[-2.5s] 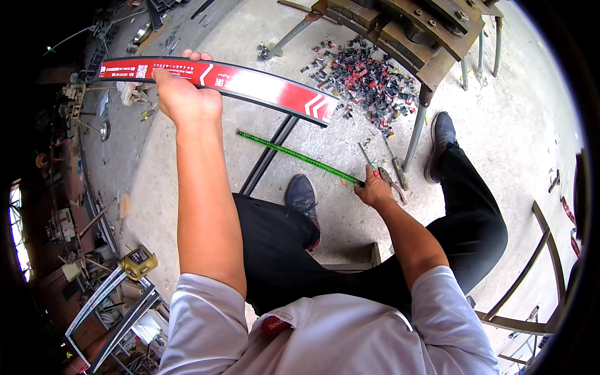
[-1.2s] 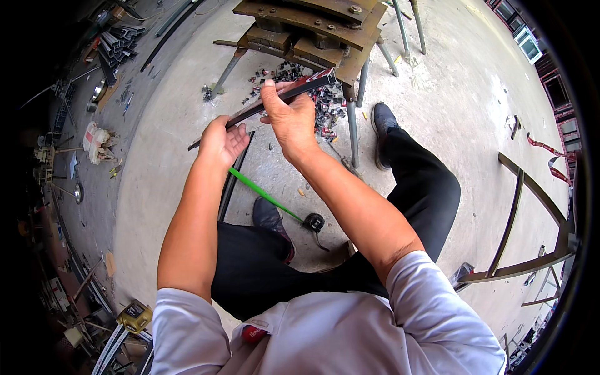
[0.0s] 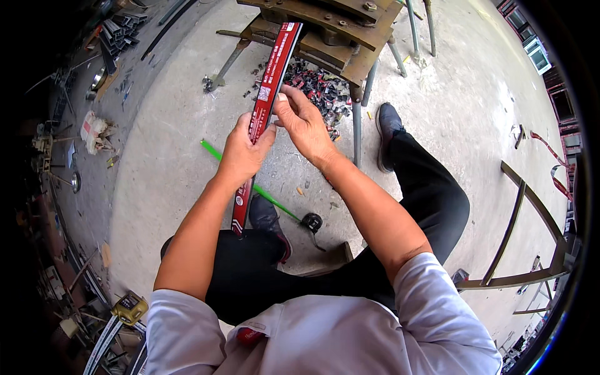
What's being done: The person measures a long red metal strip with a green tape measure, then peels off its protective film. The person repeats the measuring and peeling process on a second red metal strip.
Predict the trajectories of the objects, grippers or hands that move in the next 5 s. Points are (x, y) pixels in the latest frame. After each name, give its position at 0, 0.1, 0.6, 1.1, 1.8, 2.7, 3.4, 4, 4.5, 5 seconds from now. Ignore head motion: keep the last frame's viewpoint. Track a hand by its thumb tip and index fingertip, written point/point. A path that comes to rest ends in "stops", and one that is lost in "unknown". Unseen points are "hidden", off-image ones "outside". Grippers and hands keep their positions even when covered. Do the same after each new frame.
long red metal strip: (262, 114) (265, 131) (282, 141) (287, 138) (282, 135) (279, 134) (277, 134) (273, 129) (272, 131) (268, 131)
left hand: (270, 129)/(262, 124) (280, 141)/(271, 136) (296, 146)/(286, 141) (299, 144)/(291, 143) (294, 144)/(288, 145) (290, 141)/(284, 133) (279, 158)/(266, 148) (273, 155)/(263, 139) (271, 155)/(259, 140) (265, 161)/(253, 145)
right hand: (275, 100)/(276, 96) (271, 97)/(272, 100) (287, 97)/(288, 99) (292, 96)/(294, 100) (290, 87)/(290, 92) (289, 83)/(288, 91) (289, 87)/(288, 91) (283, 88)/(287, 93) stops

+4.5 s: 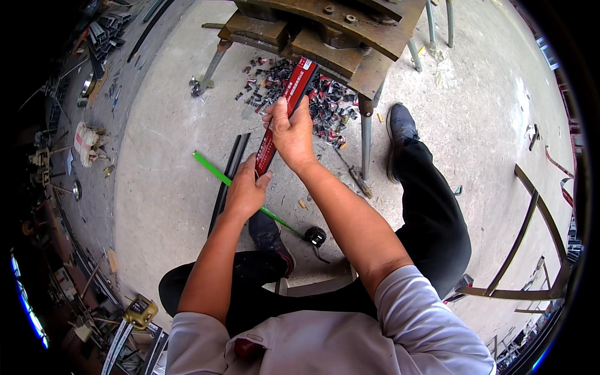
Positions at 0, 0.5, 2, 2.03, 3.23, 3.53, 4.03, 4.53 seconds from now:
long red metal strip: (267, 148) (261, 155) (253, 157) (253, 157) (262, 154) (266, 156) (263, 151) (268, 146)
left hand: (269, 174)/(254, 155) (259, 191)/(246, 168) (253, 196)/(244, 178) (253, 196)/(244, 178) (261, 182)/(253, 157) (265, 183)/(258, 160) (263, 178)/(254, 154) (266, 178)/(259, 155)

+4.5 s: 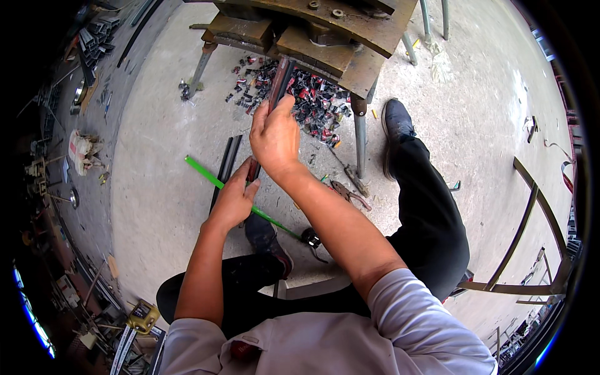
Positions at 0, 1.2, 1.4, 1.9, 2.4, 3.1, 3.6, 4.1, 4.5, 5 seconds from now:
long red metal strip: (259, 150) (256, 169) (252, 168) (255, 171) (250, 169) (243, 169) (242, 168) (246, 169) (244, 168) (238, 167)
left hand: (258, 182)/(251, 159) (259, 213)/(245, 213) (254, 209)/(242, 210) (260, 205)/(246, 207) (253, 205)/(244, 205) (246, 200)/(237, 202) (245, 199)/(234, 199) (249, 200)/(240, 202) (247, 199)/(241, 202) (242, 197)/(235, 204)
right hand: (261, 105)/(277, 107) (268, 93)/(269, 101) (273, 77)/(272, 85) (275, 76)/(273, 87) (278, 71)/(275, 84) (277, 69)/(275, 80) (275, 67)/(272, 79) (276, 71)/(275, 82) (274, 70)/(270, 85) (250, 98)/(251, 106)

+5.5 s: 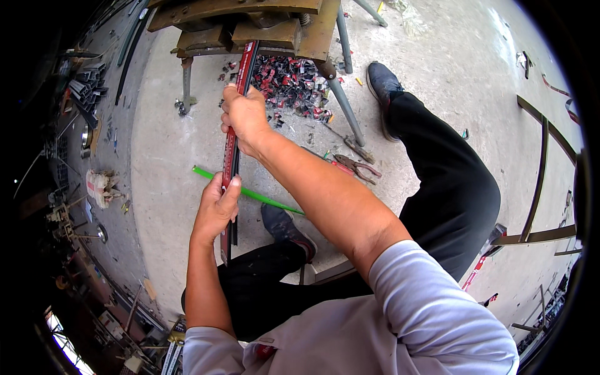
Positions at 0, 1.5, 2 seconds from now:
long red metal strip: (230, 155) (234, 138) (244, 130)
left hand: (240, 177)/(240, 182) (244, 154)/(244, 162) (254, 147)/(252, 153)
right hand: (226, 86)/(229, 95) (241, 120)/(246, 129) (304, 82)/(302, 88)

